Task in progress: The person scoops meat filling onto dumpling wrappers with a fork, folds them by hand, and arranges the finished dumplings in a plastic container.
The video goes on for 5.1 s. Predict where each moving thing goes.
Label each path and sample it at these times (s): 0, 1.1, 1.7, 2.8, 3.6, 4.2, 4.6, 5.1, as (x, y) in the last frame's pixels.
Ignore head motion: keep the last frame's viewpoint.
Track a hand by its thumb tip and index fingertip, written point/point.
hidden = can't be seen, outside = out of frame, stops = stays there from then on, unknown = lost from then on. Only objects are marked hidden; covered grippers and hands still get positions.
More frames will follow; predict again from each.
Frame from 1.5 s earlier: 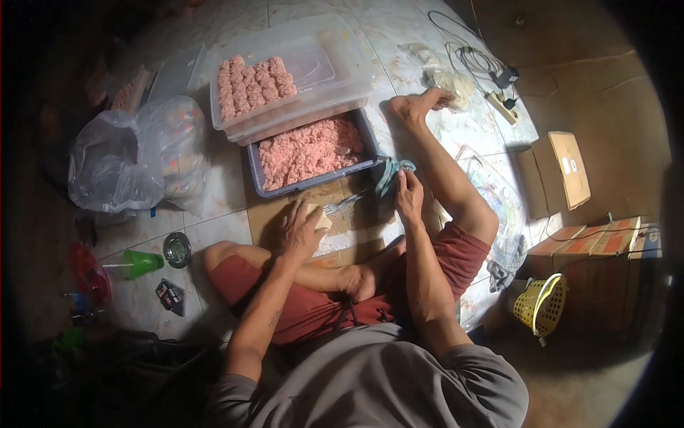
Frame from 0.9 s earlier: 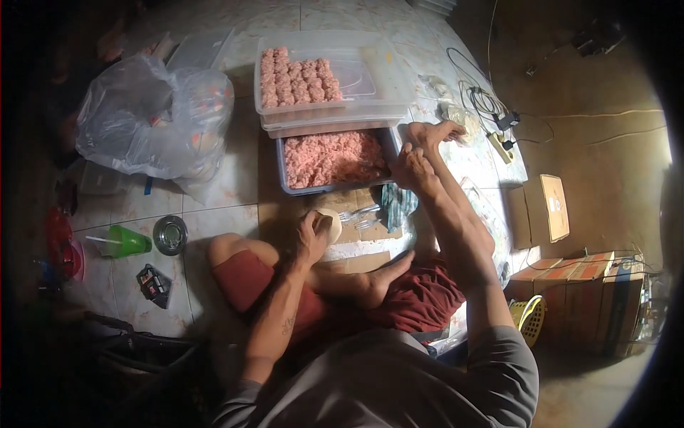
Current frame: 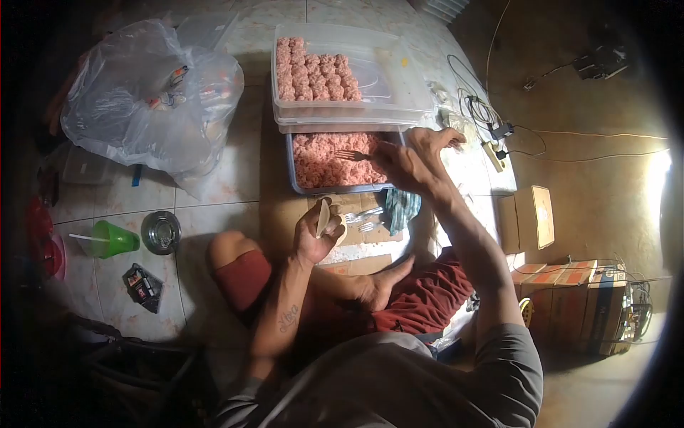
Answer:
metal fork: (360, 156) (353, 170) (371, 152) (356, 162) (375, 177) (365, 216) (350, 182) (343, 214)
round dumpling wrapper: (323, 217) (332, 228) (324, 215) (320, 239) (346, 199) (300, 215) (308, 233) (320, 226)
left hand: (320, 206)/(326, 203) (337, 231)/(340, 226) (318, 205)/(330, 211) (332, 240)/(324, 232) (300, 187)/(340, 179) (270, 205)/(303, 185) (278, 215)/(307, 211) (276, 204)/(328, 200)
right hand: (380, 164)/(378, 161) (363, 166)/(365, 168) (391, 158)/(388, 153) (380, 164)/(380, 165) (391, 188)/(388, 180) (392, 229)/(383, 218) (364, 189)/(357, 187) (364, 212)/(352, 205)

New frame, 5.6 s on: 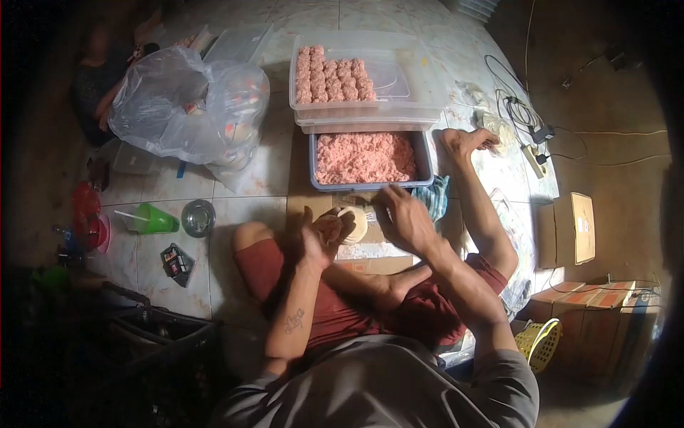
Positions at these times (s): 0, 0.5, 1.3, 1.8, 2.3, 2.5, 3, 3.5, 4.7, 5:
metal fork: (371, 201) (333, 167) (358, 231) (377, 207) (381, 187) (377, 224) (364, 220) (390, 180) (386, 235) (385, 233)
round dumpling wrapper: (328, 228) (337, 225) (335, 226) (340, 225) (337, 207) (336, 196) (304, 194) (307, 199) (352, 207) (329, 202)
left hand: (303, 207)/(340, 208) (314, 206)/(341, 209) (303, 204)/(341, 203) (315, 204)/(341, 200) (353, 211)/(354, 200) (367, 204)/(357, 195) (325, 198)/(320, 170) (327, 199)/(320, 174) (379, 222)/(361, 204) (373, 212)/(352, 197)
right hand: (380, 209)/(376, 200) (345, 165)/(348, 170) (379, 238)/(369, 229) (375, 225)/(376, 220) (389, 196)/(380, 200) (383, 227)/(374, 235) (371, 232)/(367, 224) (395, 192)/(397, 187) (391, 249)/(377, 249) (389, 247)/(376, 248)

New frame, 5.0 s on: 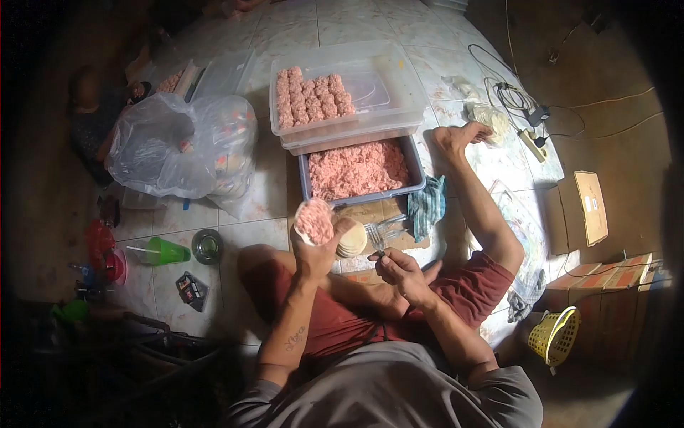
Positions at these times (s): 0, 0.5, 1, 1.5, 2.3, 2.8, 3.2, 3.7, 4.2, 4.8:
metal fork: (378, 244) (371, 249) (379, 248) (383, 248) (384, 234) (372, 245) (377, 219) (332, 183) (364, 233) (375, 220)
round dumpling wrapper: (314, 221) (328, 236) (328, 237) (338, 235) (331, 236) (342, 243) (320, 242) (325, 240) (324, 234) (327, 230)
left hand: (358, 227)/(337, 214) (351, 240)/(337, 227) (366, 249)/(342, 226) (365, 240)/(346, 222) (361, 240)/(345, 231) (362, 251)/(358, 238) (342, 248)/(332, 239) (340, 247)/(326, 241) (344, 229)/(328, 231) (349, 229)/(335, 230)
right hand: (383, 257)/(371, 259) (378, 262)/(365, 264) (382, 260)/(375, 256) (385, 262)/(374, 261) (388, 251)/(384, 238) (393, 250)/(387, 243) (374, 225)/(374, 223) (323, 175)/(328, 174) (361, 241)/(355, 231) (385, 239)/(383, 237)

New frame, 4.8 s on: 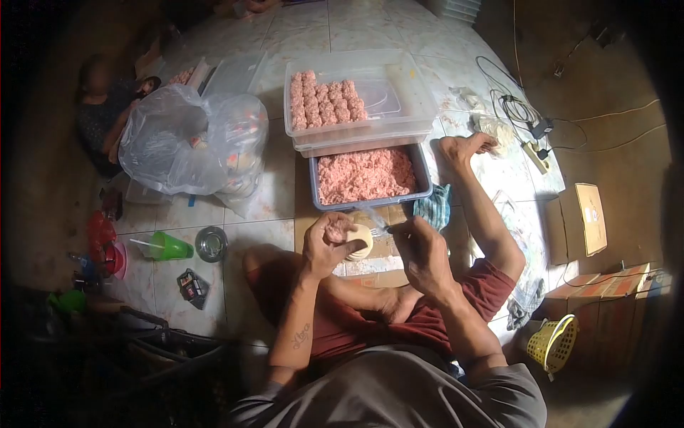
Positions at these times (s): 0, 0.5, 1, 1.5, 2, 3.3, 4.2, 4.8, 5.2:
metal fork: (383, 225) (378, 235) (377, 238) (405, 180) (405, 180) (405, 180) (377, 185) (369, 185) (383, 170)
round dumpling wrapper: (337, 231) (335, 239) (329, 239) (343, 210) (323, 65) (322, 80) stops
round dumpling wrapper: hidden hidden hidden hidden (342, 227) (358, 238) (353, 241) (348, 241) (346, 202)
left hand: (360, 231)/(346, 232) (363, 242)/(352, 232) (358, 243)/(349, 234) (331, 207)/(347, 199) (271, 192)/(277, 193) (359, 245)/(356, 236) (358, 228)/(356, 226) (355, 230)/(362, 233) (306, 185)/(349, 179)
right hand: (396, 241)/(394, 239) (389, 246)/(388, 243) (392, 248)/(391, 241) (360, 207)/(360, 178) (321, 65)/(321, 63) (431, 149)/(429, 146) (387, 180)/(385, 181) (374, 187)/(372, 186) (392, 183)/(386, 178)

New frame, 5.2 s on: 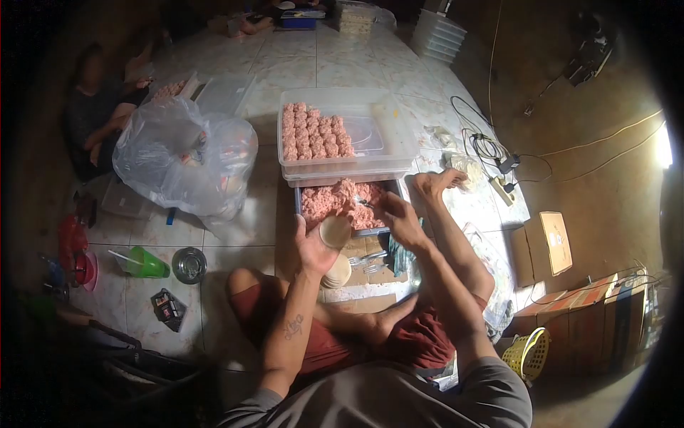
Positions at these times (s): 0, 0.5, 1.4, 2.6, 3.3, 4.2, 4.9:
metal fork: (367, 203) (354, 246) (350, 240) (352, 242) (351, 257) (359, 261) (359, 257)
round dumpling wrapper: (335, 231) (314, 232) (335, 232) (331, 250) (334, 249) (327, 246) (325, 239)
left hand: (297, 214)/(337, 210) (283, 217)/(315, 207) (316, 222)/(333, 214) (295, 227)/(337, 232) (299, 233)/(333, 234) (339, 254)/(325, 236) (357, 251)/(334, 241)
right hand: (377, 215)/(372, 211) (371, 249)/(365, 245) (371, 254)/(369, 249) (375, 260)/(360, 246) (374, 270)/(365, 259) (367, 266)/(358, 269) (371, 269)/(364, 259)

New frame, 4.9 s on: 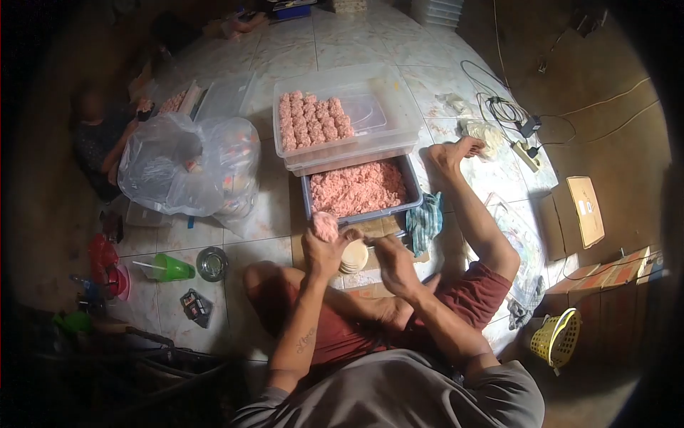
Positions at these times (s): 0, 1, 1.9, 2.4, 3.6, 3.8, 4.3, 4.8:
metal fork: (370, 241) (379, 261) (363, 248) (398, 235) (392, 247) (368, 251) (367, 259) (387, 241)
round dumpling wrapper: (325, 227) (336, 240) (346, 244) (335, 253) (317, 263) (342, 253) (347, 254) (338, 240)
left hand: (361, 236)/(338, 228) (369, 254)/(353, 234) (359, 249)/(348, 237) (364, 267)/(348, 244) (348, 272)/(336, 258) (360, 259)/(351, 250) (367, 263)/(360, 252) (361, 243)/(347, 239)
right hand: (380, 253)/(372, 243) (379, 272)/(369, 270) (381, 254)/(379, 251) (403, 250)/(404, 250) (391, 246)/(393, 247) (393, 261)/(389, 254) (392, 267)/(388, 263) (398, 254)/(398, 251)

